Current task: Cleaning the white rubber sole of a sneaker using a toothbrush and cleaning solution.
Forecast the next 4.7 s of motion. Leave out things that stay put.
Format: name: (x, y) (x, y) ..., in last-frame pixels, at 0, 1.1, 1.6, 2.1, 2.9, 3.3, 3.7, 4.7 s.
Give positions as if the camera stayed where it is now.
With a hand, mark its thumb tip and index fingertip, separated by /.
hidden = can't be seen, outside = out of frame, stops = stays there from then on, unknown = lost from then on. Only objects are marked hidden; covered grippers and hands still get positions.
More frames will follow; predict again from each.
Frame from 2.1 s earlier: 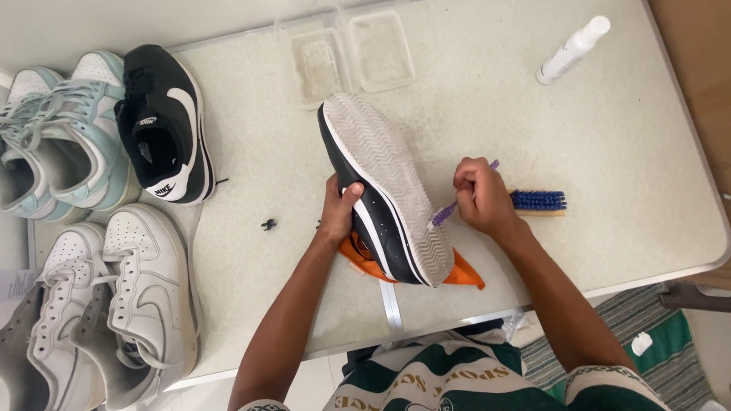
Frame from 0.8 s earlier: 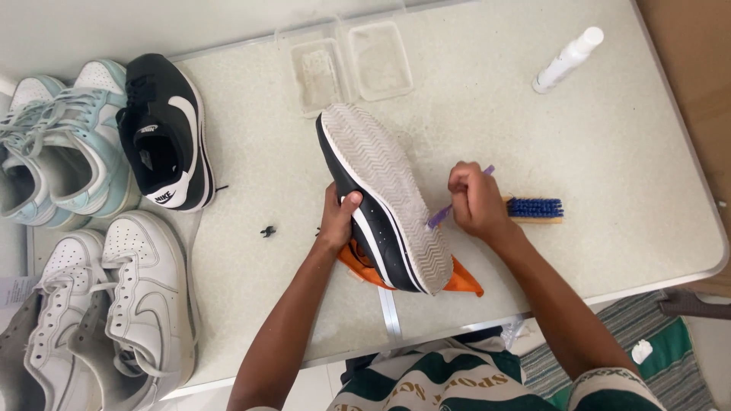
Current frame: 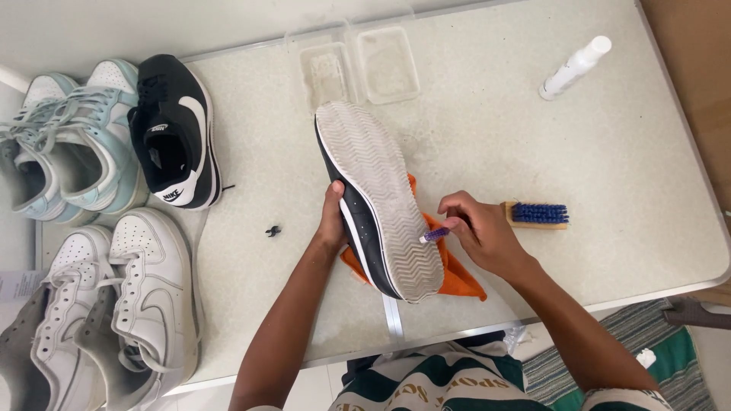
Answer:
black sneaker with white sole: (377, 202) (376, 213) (381, 215) (378, 213) (365, 210) (375, 214) (375, 218) (379, 201)
purple toothbrush: (452, 228) (438, 245) (441, 214) (443, 221) (440, 208) (415, 236) (424, 227) (440, 202)
left hand: (337, 167)/(367, 181) (337, 169)/(381, 164) (316, 198)/(348, 196) (336, 179)/(371, 185) (340, 162)/(374, 170) (348, 166)/(379, 178) (353, 172)/(382, 191) (387, 147)/(399, 174)
right hand: (448, 215)/(440, 214) (430, 249)/(400, 253) (427, 218)/(396, 219) (425, 230)/(401, 228) (434, 220)/(428, 207) (373, 278)/(396, 249) (386, 240)/(402, 240) (411, 194)/(419, 201)

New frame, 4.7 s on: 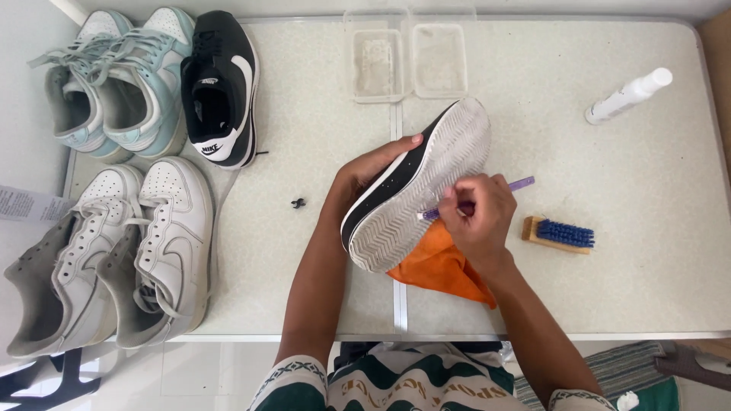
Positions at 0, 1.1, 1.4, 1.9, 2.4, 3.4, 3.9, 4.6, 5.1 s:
purple toothbrush: (475, 199) (468, 209) (471, 211) (440, 232) (479, 208) (474, 205) (463, 208) (488, 198) (468, 202)
left hand: (438, 132)/(439, 163) (433, 134)/(431, 169) stops
right hand: (447, 186)/(454, 194) (440, 197)/(447, 200) (443, 196)/(452, 200) (406, 224)/(415, 228) (464, 187)/(468, 192) (439, 195)/(453, 189) (437, 200)/(440, 197) (468, 180)/(470, 180) (439, 193)/(443, 192)

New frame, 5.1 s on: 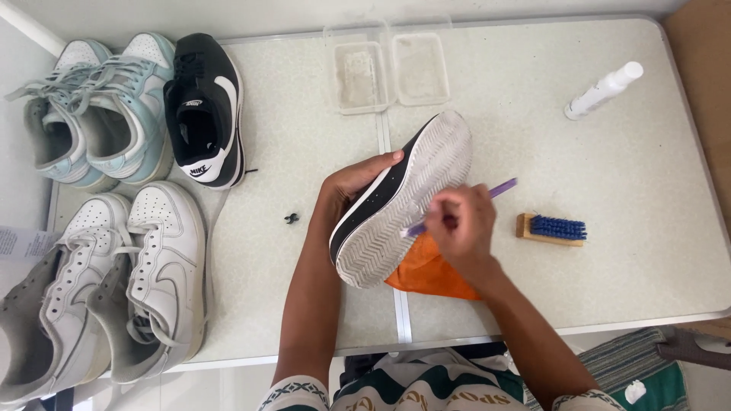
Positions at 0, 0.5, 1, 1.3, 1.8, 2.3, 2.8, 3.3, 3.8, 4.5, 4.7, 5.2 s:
purple toothbrush: (459, 208) (448, 203) (461, 175) (459, 167) (439, 178) (423, 193) (454, 177) (427, 199) (433, 201) (417, 212) (459, 191) (429, 218)
right hand: (430, 201)/(434, 200) (414, 199)/(417, 193) (442, 168)/(442, 161) (441, 160)/(444, 148) (415, 175)/(415, 162) (394, 192)/(392, 177) (432, 168)/(448, 139) (404, 192)/(413, 169) (410, 191)/(419, 167) (394, 207)/(396, 185) (447, 177)/(453, 154) (410, 214)/(411, 195)

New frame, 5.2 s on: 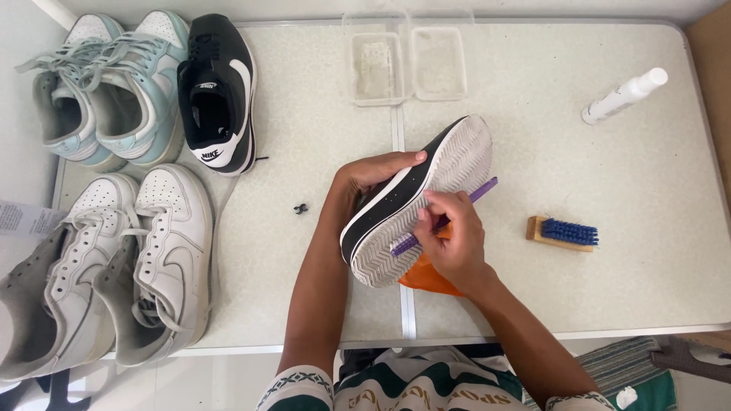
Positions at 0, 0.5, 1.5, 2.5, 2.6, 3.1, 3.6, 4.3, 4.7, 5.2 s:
purple toothbrush: (444, 216) (456, 203) (442, 206) (515, 172) (531, 94) (473, 46) (458, 60) stops
right hand: (424, 210)/(428, 191) (435, 197)/(444, 176) (408, 206)/(418, 178) (497, 151)/(492, 137) (531, 80)/(524, 88) (424, 45)/(452, 50) (423, 53)/(438, 64) (421, 54)/(438, 64) (417, 53)/(444, 62) (417, 53)/(440, 66)

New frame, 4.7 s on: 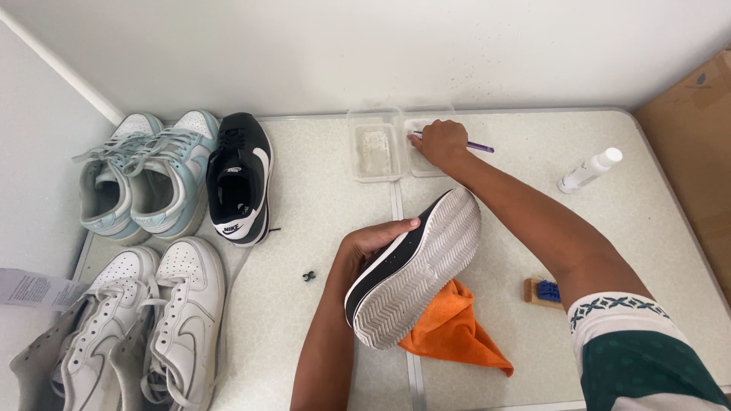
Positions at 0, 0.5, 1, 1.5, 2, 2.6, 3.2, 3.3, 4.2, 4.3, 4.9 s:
purple toothbrush: (451, 140) (449, 144) (446, 147) (447, 147) (452, 143) (454, 140) (455, 143) (452, 145) (441, 132) (445, 124) (478, 144)
right hand: (412, 140)/(436, 146) (412, 140)/(432, 150) (412, 144)/(430, 153) (414, 144)/(430, 153) (413, 139)/(434, 140) (416, 140)/(434, 131) (416, 139)/(433, 131) (418, 142)/(429, 132) (432, 140)/(434, 126) (438, 132)/(438, 117) (457, 142)/(443, 142)

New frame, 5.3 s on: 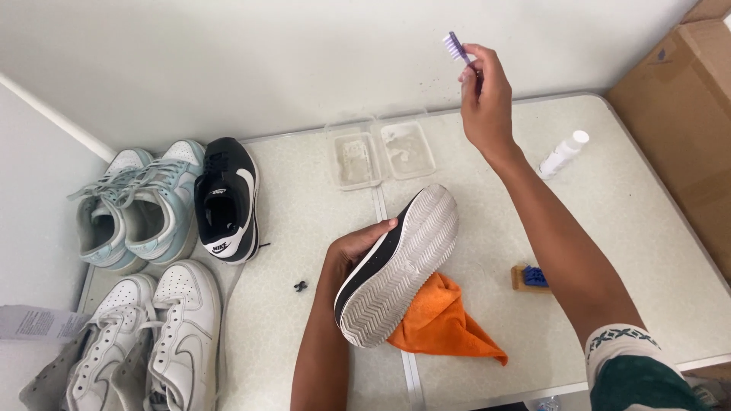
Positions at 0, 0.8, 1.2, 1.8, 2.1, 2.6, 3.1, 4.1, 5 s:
purple toothbrush: (471, 65) (455, 125) (458, 149) (456, 265) (458, 267) (440, 294) (468, 266) (451, 279) (462, 264)
left hand: (397, 220)/(412, 238) (406, 217)/(408, 245) (404, 216)/(410, 242) (405, 213)/(410, 241) (408, 212)/(412, 242) stops
right hand: (471, 70)/(464, 49) (435, 129)/(435, 132) (448, 153)/(444, 153) (440, 257)/(442, 258) (442, 258)/(446, 255) (421, 285)/(423, 281) (462, 254)/(463, 249) (442, 267)/(441, 263) (456, 251)/(455, 248)

